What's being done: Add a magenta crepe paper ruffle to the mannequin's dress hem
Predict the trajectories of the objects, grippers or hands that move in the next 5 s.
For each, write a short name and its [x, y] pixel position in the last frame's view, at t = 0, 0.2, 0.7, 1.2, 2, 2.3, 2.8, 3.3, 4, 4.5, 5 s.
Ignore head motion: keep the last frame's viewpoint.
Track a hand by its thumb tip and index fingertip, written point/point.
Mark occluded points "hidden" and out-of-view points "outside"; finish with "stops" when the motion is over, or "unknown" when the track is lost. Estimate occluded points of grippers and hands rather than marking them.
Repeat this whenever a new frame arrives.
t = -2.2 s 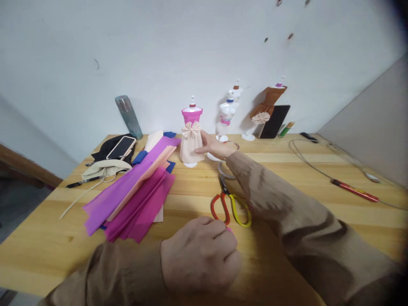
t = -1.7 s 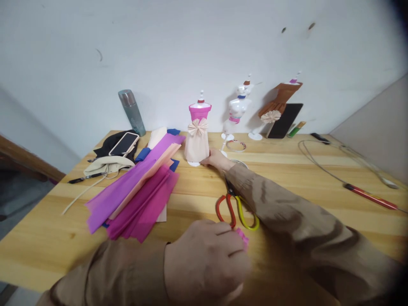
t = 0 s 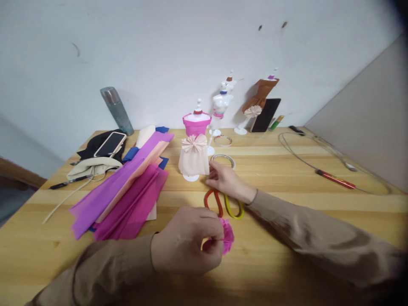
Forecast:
magenta crepe paper ruffle: hidden [230, 241] [216, 218] [214, 207] [207, 203] [217, 197] [218, 198] [220, 192] [223, 192] [223, 193] [224, 170]
scissors with red and yellow handles: [222, 197] [224, 197] [253, 184] stops
right hand: [207, 183]/[201, 171] [218, 193]/[208, 178] [230, 194]/[212, 190] [202, 199]/[209, 201] [202, 200]/[209, 204] [210, 186]/[214, 191] [210, 190]/[214, 194] [214, 178]/[219, 189] [214, 182]/[223, 190] [213, 185]/[223, 192] [221, 161]/[225, 166]

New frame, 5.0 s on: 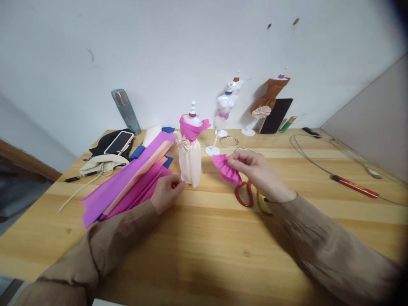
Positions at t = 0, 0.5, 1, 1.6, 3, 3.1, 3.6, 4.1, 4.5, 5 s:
magenta crepe paper ruffle: [227, 170] [218, 164] [217, 210] [220, 216] [217, 221] [215, 222] [223, 225] [269, 217] [254, 214] [267, 228]
scissors with red and yellow handles: [251, 189] [251, 189] [251, 189] [251, 189] [251, 189] [251, 189] [251, 189] [258, 181] [264, 199] [266, 204]
white tape roll: [244, 152] [244, 152] [244, 152] [244, 152] [251, 142] [258, 139] [260, 140] [319, 145] [340, 137] [277, 156]
left hand: [185, 184]/[181, 190] [190, 188]/[186, 189] [208, 189]/[208, 198] [208, 204]/[205, 210] [212, 219]/[206, 226] [212, 219]/[207, 225] [221, 222]/[213, 222] [271, 208]/[267, 208] [264, 219]/[257, 222] [262, 217]/[258, 223]
right hand: [224, 160]/[228, 166] [221, 167]/[220, 161] [211, 200]/[223, 208] [212, 196]/[217, 213] [251, 144]/[250, 147] [259, 143]/[259, 144] [255, 156]/[253, 158] [311, 179]/[326, 171] [370, 164]/[364, 156] [273, 175]/[268, 175]

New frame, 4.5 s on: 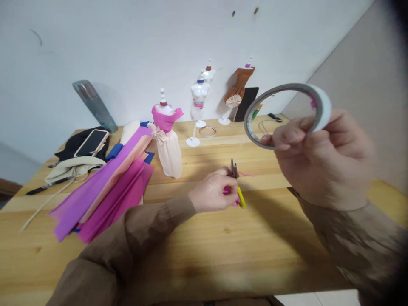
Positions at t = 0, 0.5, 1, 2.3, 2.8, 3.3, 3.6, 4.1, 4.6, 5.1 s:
magenta crepe paper ruffle: [231, 196] [241, 205] [239, 221] [233, 225] [230, 224] [204, 215] [219, 223] [206, 222] [201, 215] [198, 210]
scissors with red and yellow handles: [236, 180] [238, 185] [242, 192] [241, 194] [239, 193] [261, 188] stops
white tape roll: [287, 116] [242, 139] [257, 133] [204, 161] stops
left hand: [239, 198]/[233, 202] [237, 197]/[234, 203] [238, 202]/[233, 203] [247, 214]/[230, 210] [248, 214]/[227, 209] [207, 202]/[198, 202] [214, 220]/[207, 222] [197, 217]/[193, 218] [195, 199]/[183, 204] [182, 203]/[182, 210]
right hand: [308, 136]/[305, 131] [243, 157]/[238, 158] [258, 157]/[260, 153] [205, 169]/[199, 171] [246, 191]/[234, 189] [258, 182]/[252, 181] [229, 188]/[213, 190] [212, 203]/[198, 215] [200, 207]/[202, 209] [203, 200]/[212, 210]

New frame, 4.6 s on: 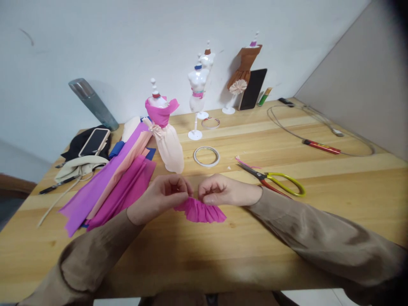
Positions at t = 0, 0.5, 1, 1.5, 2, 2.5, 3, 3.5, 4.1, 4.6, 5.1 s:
magenta crepe paper ruffle: [201, 211] [198, 207] [198, 210] [199, 210] [199, 203] [193, 199] [192, 199] [196, 216] [199, 221] [200, 226] [202, 224]
left hand: [194, 195]/[182, 200] [182, 200]/[182, 207] [181, 204]/[182, 214] [179, 203]/[180, 212] [184, 198]/[185, 198] [180, 188]/[183, 191] [176, 187]/[180, 181] [189, 205]/[197, 209] [199, 215]/[193, 224] [197, 219]/[191, 227] [201, 216]/[194, 221]
right hand: [200, 203]/[204, 204] [203, 196]/[213, 206] [207, 199]/[217, 213] [209, 201]/[219, 214] [206, 201]/[217, 209] [200, 202]/[211, 208] [199, 203]/[210, 211] [201, 212]/[211, 216] [198, 213]/[217, 217] [199, 216]/[222, 216] [200, 214]/[220, 211]

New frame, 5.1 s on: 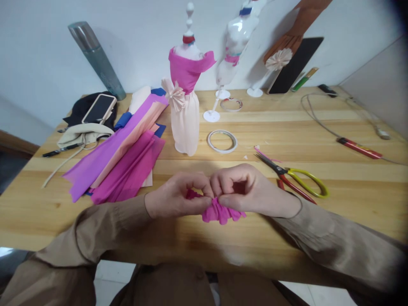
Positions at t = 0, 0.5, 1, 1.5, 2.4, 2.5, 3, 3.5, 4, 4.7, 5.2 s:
magenta crepe paper ruffle: [218, 211] [218, 209] [218, 205] [215, 184] [218, 189] [217, 190] [217, 193] [210, 201] [209, 196] [202, 181] [203, 183]
left hand: [217, 203]/[206, 207] [221, 203]/[204, 204] [216, 195]/[206, 202] [201, 194]/[207, 197] [204, 191]/[203, 202] [203, 191]/[203, 202] [202, 194]/[200, 205] [197, 199]/[200, 210] [195, 189]/[196, 197] [190, 183]/[190, 189] [186, 181]/[191, 185]

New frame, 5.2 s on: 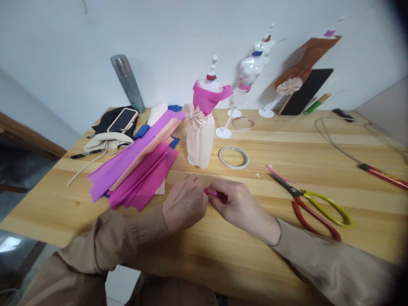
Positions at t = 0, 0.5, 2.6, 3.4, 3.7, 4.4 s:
magenta crepe paper ruffle: [215, 196] [213, 189] [195, 178] [195, 175] [194, 180] [195, 181]
left hand: [199, 192]/[204, 197] [197, 183]/[207, 185] [184, 153]/[191, 162] [191, 161]/[189, 165] [190, 163]/[186, 166] unknown
right hand: [212, 192]/[211, 200] [210, 187]/[213, 198] [196, 176]/[203, 180] [197, 173]/[201, 178] [194, 177]/[201, 182] [194, 180]/[203, 180]

